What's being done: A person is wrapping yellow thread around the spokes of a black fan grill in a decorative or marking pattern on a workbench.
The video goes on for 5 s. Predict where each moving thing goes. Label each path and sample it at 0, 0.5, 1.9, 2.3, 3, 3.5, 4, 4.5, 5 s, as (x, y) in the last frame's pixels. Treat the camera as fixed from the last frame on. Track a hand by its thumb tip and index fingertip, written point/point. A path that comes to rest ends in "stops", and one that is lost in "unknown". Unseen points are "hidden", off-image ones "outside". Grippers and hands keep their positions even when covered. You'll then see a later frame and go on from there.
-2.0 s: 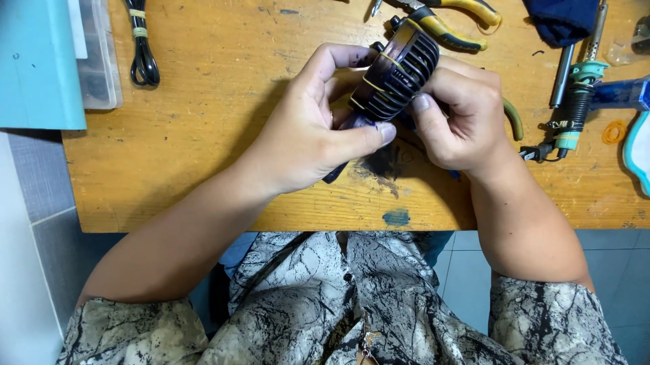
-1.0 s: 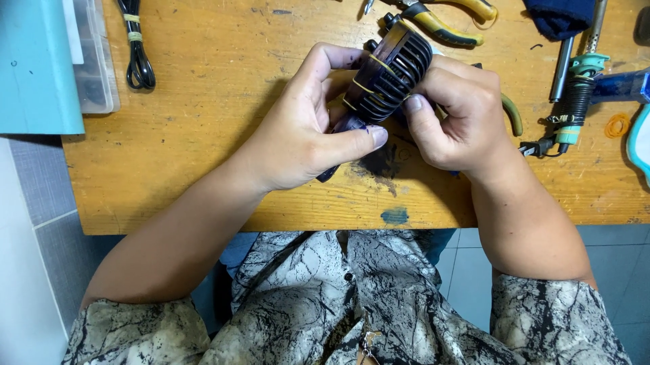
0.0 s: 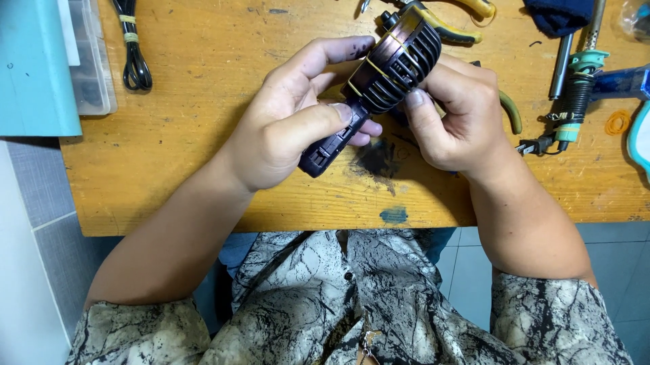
dark handheld mini fan: (386, 73) (389, 69) (371, 73) stops
left hand: (352, 111)/(370, 47) (373, 128)/(376, 39) (347, 121)/(365, 39) stops
right hand: (413, 89)/(415, 107) (414, 86)/(417, 104) (410, 107)/(379, 116) (408, 99)/(384, 121) (406, 96)/(396, 124) (406, 97)/(396, 125) (407, 97)/(392, 122) (409, 99)/(385, 119) (407, 99)/(386, 118)

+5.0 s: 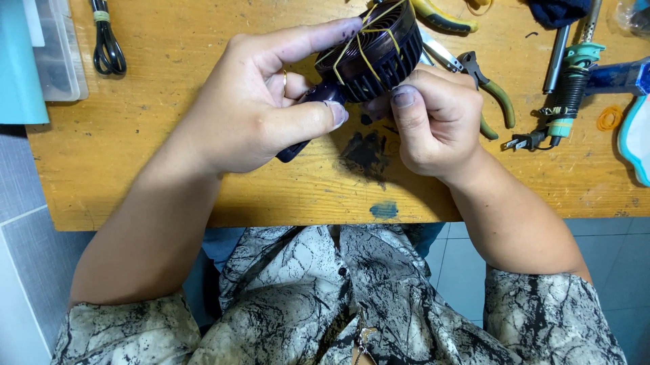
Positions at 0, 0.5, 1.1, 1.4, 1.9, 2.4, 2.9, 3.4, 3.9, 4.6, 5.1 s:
dark handheld mini fan: (366, 61) (366, 61) (368, 60) (369, 58) (369, 56) (414, 97) (417, 115) (400, 83) (390, 75) (388, 70) (405, 98)
left hand: (340, 113)/(362, 24) (343, 113)/(363, 25) (346, 111)/(364, 25) (345, 110)/(364, 22) (346, 110)/(363, 19) (375, 155)/(380, 63) (368, 151)/(394, 90) (358, 146)/(386, 59) (358, 144)/(391, 62) (357, 140)/(381, 55) (364, 142)/(392, 77)
right hand: (400, 89)/(377, 109) (396, 92)/(397, 115) (379, 97)/(390, 106) (379, 97)/(390, 107) (386, 98)/(377, 101) (421, 118)/(427, 122) (422, 119)/(425, 121) (416, 128)/(417, 128) (406, 126)/(412, 123) (408, 119)/(411, 116) (414, 119)/(422, 110)

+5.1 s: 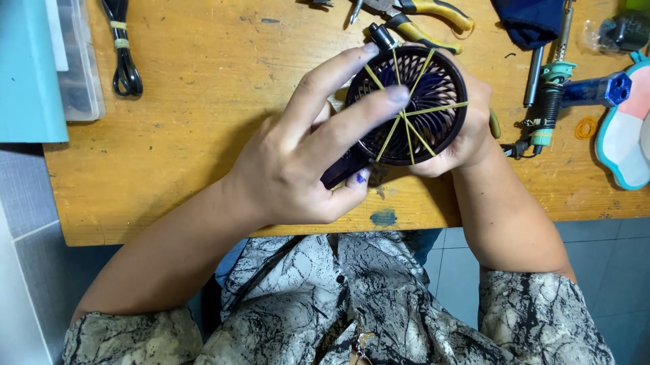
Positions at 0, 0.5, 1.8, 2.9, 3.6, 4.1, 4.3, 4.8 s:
dark handheld mini fan: (399, 115) (405, 123) (385, 109) (380, 89) (364, 73) (349, 58) (341, 51) (340, 43)
yellow rubber band: hidden hidden hidden hidden (391, 94) (407, 93) (394, 92) (400, 94)
left hand: (363, 155)/(389, 98) (360, 150)/(381, 105) (359, 144)/(388, 82) (354, 133)/(363, 47) (357, 113)/(352, 41) (342, 93)/(351, 49) (337, 85)/(346, 55) (333, 82)/(342, 37)
right hand: (408, 133)/(415, 125) (403, 139)/(412, 117) (394, 137)/(404, 128) (393, 101)/(396, 122) (412, 99)/(402, 96) (438, 115)/(455, 126) (429, 122)/(452, 137) (445, 130)/(483, 156)

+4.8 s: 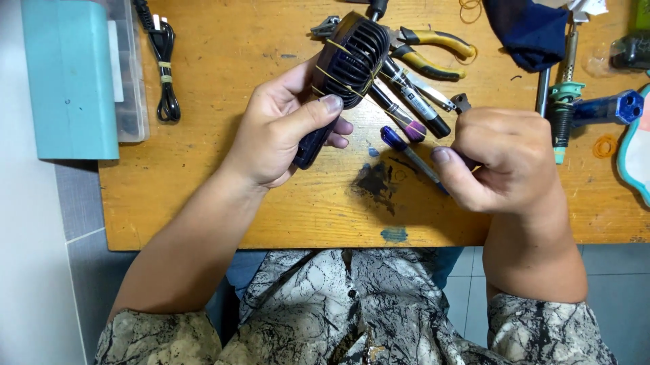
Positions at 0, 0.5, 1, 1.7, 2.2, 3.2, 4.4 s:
dark handheld mini fan: (345, 73) (341, 66) (354, 73) (377, 117) (399, 122) (393, 150) (381, 138)
yellow rubber band: (400, 116) (410, 111) (442, 111) (448, 98) (439, 79) (441, 111) (414, 94)
left hand: (338, 106)/(348, 67) (335, 104)/(339, 53) (345, 124)/(332, 45) (371, 145)/(354, 102) (366, 128)/(402, 124) (376, 173)/(369, 119) (374, 155)/(376, 88)
right hand: (442, 147)/(480, 171) (459, 134)/(497, 169) (525, 100)/(519, 141) (597, 130)/(450, 48) (478, 130)/(414, 60) (434, 184)/(420, 111) (441, 146)/(398, 85)

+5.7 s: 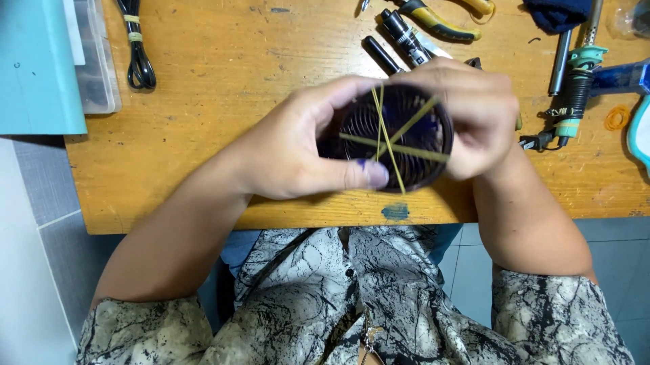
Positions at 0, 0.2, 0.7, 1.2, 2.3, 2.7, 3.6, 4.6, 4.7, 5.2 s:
dark handheld mini fan: (388, 140) (390, 183) (390, 185) (401, 171) (396, 138) (398, 145) (402, 140) (402, 149) stops
yellow rubber band: (401, 113) (397, 120) (418, 118) (441, 129) (413, 109) (432, 117) (446, 114) (442, 118) (442, 118) (434, 119)
left hand: (380, 185)/(405, 99) (374, 220)/(416, 130) (377, 219)/(417, 138) (387, 203)/(411, 124) (387, 177)/(398, 83) (389, 179)/(403, 97) (392, 180)/(402, 88) (393, 184)/(408, 99) stops
right hand: (417, 119)/(403, 122) (436, 158)/(408, 148) (453, 138)/(431, 120) (437, 109)/(452, 99) (439, 67)/(423, 66) (459, 75)/(443, 70) (486, 85)/(477, 77) (481, 83)/(468, 84) (483, 85)/(472, 85) (465, 75)/(455, 73)

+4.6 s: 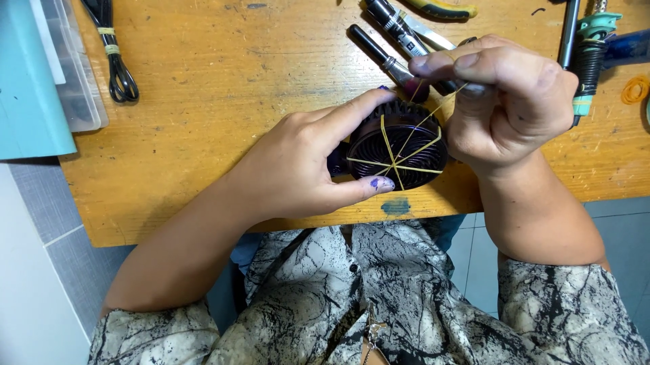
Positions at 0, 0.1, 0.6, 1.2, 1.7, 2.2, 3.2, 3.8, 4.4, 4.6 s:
dark handheld mini fan: (391, 146) (391, 146) (388, 143) (381, 131) (383, 138) (348, 85) (318, 80) (328, 87) (334, 90) (348, 106)
yellow rubber band: (431, 112) (430, 112) (422, 113) (410, 98) (401, 126) (351, 48) (352, 123) (354, 107) (357, 103) (371, 124)
left hand: (384, 184)/(395, 91) (384, 183)/(394, 91) (382, 181)/(390, 91) (378, 171)/(374, 77) (378, 179)/(377, 78) (357, 120)/(346, 41) (284, 37)/(334, 49) (297, 51)/(331, 53) (307, 48)/(338, 56) (327, 75)/(363, 64)
right hand: (470, 71)/(457, 72) (472, 73)/(462, 73) (452, 63)/(443, 60) (418, 56)/(406, 60) (393, 118)/(394, 95) (370, 114)/(383, 77) (380, 121)/(380, 124) (382, 115)/(368, 106) (357, 100)/(354, 108) (361, 106)/(379, 119)

